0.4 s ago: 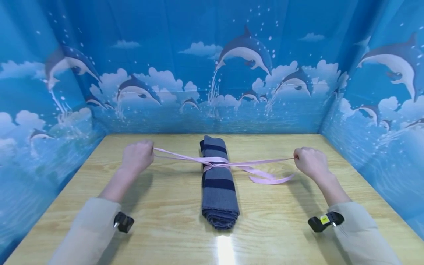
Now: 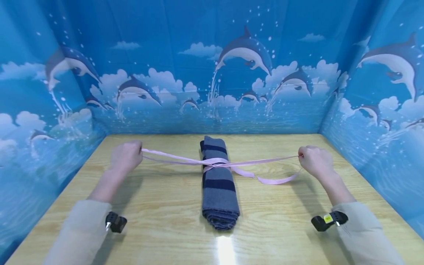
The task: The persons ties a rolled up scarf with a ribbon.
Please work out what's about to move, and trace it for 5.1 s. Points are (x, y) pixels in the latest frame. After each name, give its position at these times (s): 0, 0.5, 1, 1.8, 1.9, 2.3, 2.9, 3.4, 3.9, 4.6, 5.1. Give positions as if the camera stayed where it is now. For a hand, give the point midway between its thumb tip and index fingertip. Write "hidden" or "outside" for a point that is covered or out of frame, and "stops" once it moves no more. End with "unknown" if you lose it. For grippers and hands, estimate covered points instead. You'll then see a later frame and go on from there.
left hand: (136, 152) (126, 152) (116, 151) (104, 152) (103, 153) (111, 161) (135, 167) (157, 158) (188, 163) (201, 169) (198, 166)
right hand: (303, 157) (306, 156) (308, 155) (316, 154) (316, 153) (311, 157) (301, 163) (284, 157) (264, 160) (241, 168) (235, 169)

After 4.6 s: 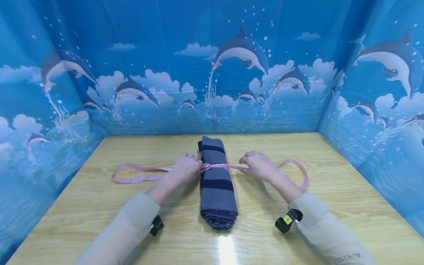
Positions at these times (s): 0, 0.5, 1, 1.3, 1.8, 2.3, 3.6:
left hand: (199, 169) (196, 167) (194, 166) (194, 168) (193, 166) (190, 168) (191, 171)

